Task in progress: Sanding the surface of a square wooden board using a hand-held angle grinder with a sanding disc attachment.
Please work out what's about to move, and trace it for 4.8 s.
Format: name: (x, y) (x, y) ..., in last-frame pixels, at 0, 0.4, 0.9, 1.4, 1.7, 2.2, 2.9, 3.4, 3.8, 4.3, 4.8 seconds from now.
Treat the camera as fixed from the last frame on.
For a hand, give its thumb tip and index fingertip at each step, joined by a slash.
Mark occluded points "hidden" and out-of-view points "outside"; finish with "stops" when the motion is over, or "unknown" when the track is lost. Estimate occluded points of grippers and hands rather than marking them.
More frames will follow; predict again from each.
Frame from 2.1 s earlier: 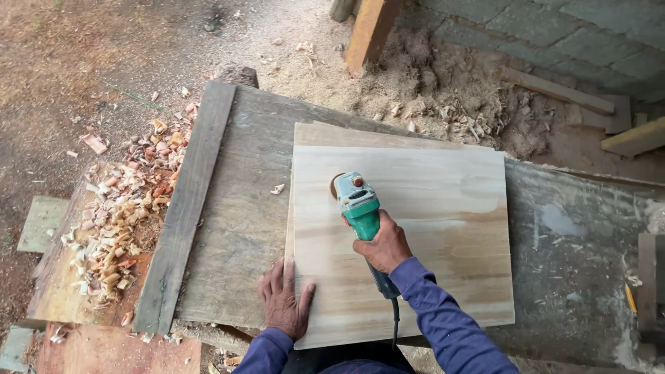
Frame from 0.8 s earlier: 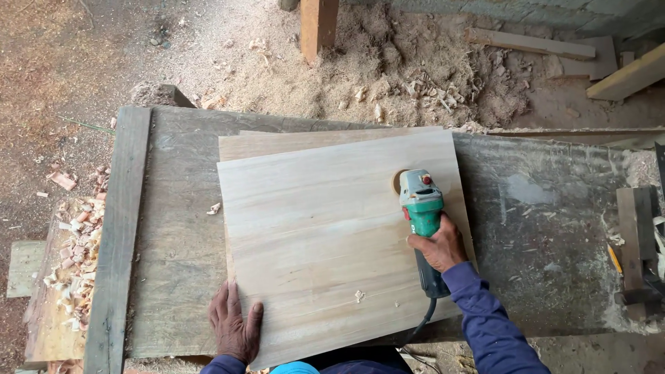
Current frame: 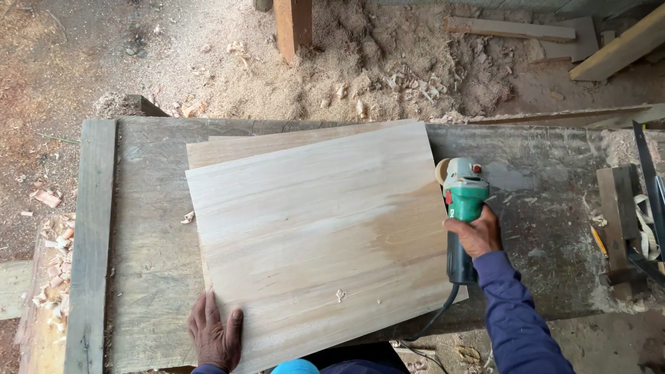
green angle grinder with sanding disc: (465, 210) (393, 218) (460, 203) (441, 204) (461, 203) (272, 279) (225, 295) (274, 279) (320, 269) (385, 256) (394, 255)
left hand: (239, 312)/(209, 292) (238, 312)/(208, 293) (241, 310)/(211, 291) (242, 312)/(212, 294) (237, 313)/(207, 293) (228, 331)/(200, 310) (215, 346)/(196, 321) (223, 338)/(205, 313) (228, 335)/(211, 310) stops
right hand: (445, 222)/(456, 210) (386, 236)/(395, 218) (442, 215)/(451, 201) (426, 219)/(435, 203) (442, 216)/(453, 202) (262, 305)/(273, 273) (216, 323)/(230, 288) (263, 306)/(278, 275) (306, 292)/(319, 263) (368, 274)/(379, 253) (373, 272)/(388, 247)

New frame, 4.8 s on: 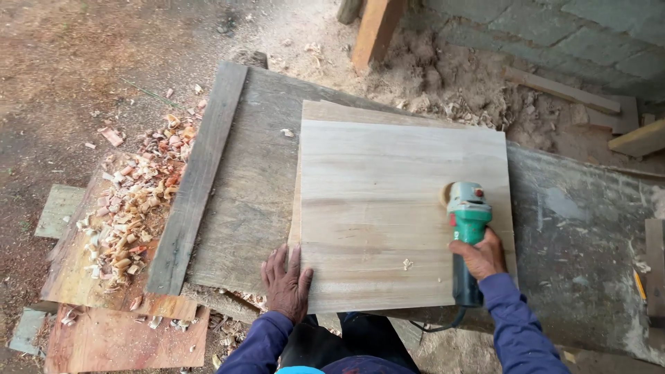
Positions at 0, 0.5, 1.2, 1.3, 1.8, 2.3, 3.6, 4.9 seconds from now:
green angle grinder with sanding disc: (470, 233) (332, 240) (351, 233) (356, 232) (380, 230) (410, 229) (493, 233) (368, 226)
left hand: (309, 270)/(296, 247) (304, 272)/(291, 247) (304, 271)/(291, 247) (304, 271)/(292, 247) (306, 270)/(295, 246) (309, 269)/(296, 245) (313, 268)/(298, 244) (309, 228)/(290, 215)
right hand: (449, 243)/(463, 226) (324, 261)/(334, 232) (342, 253)/(354, 227) (346, 252)/(358, 227) (370, 249)/(382, 227) (399, 247)/(410, 228) (477, 243)/(484, 232) (364, 244)/(376, 219)

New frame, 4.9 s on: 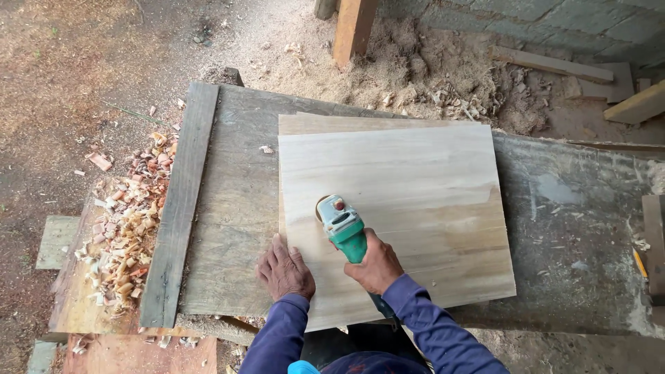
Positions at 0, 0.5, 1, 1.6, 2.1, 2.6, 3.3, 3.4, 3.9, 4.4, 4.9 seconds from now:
green angle grinder with sanding disc: (353, 245) (375, 241) (406, 237) (465, 235) (496, 231) (456, 230) (372, 241) (379, 239) (427, 236) (485, 234) (527, 229)
right hand: (349, 265)/(361, 237) (367, 258)/(377, 232) (396, 256)/(407, 234) (449, 250)/(456, 233) (478, 242)/(489, 230) (441, 246)/(450, 227) (363, 259)/(376, 233) (370, 258)/(383, 232) (416, 253)/(427, 234) (470, 246)/(476, 232) (509, 239)/(519, 228)

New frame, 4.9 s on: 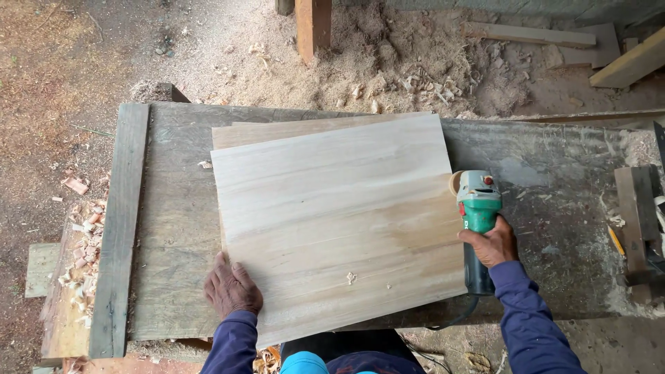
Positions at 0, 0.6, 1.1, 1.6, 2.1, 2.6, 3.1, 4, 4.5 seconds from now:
green angle grinder with sanding disc: (479, 221) (337, 239) (395, 223) (476, 214) (439, 219) (481, 214) (472, 225) (431, 225) (484, 211)
right hand: (460, 234)/(472, 220) (334, 256)/(346, 231) (385, 240)/(397, 219) (457, 226)/(469, 214) (428, 234)/(436, 219) (464, 225)/(475, 213) (456, 240)/(466, 225) (422, 241)/(429, 224) (465, 223)/(476, 210)

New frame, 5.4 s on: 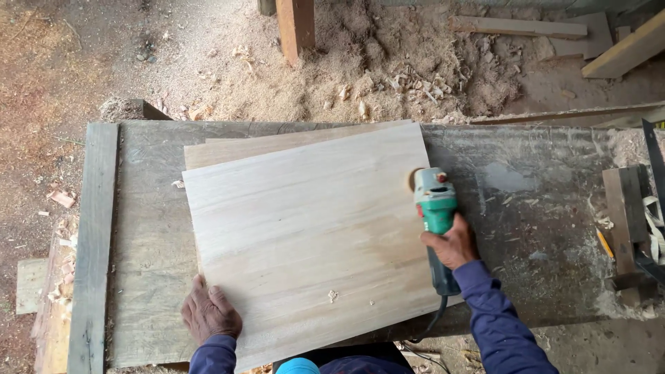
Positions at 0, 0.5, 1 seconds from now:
green angle grinder with sanding disc: (439, 219) (397, 240) (426, 232)
right hand: (424, 234)/(432, 215) (391, 259)/(397, 234) (416, 247)/(423, 229)

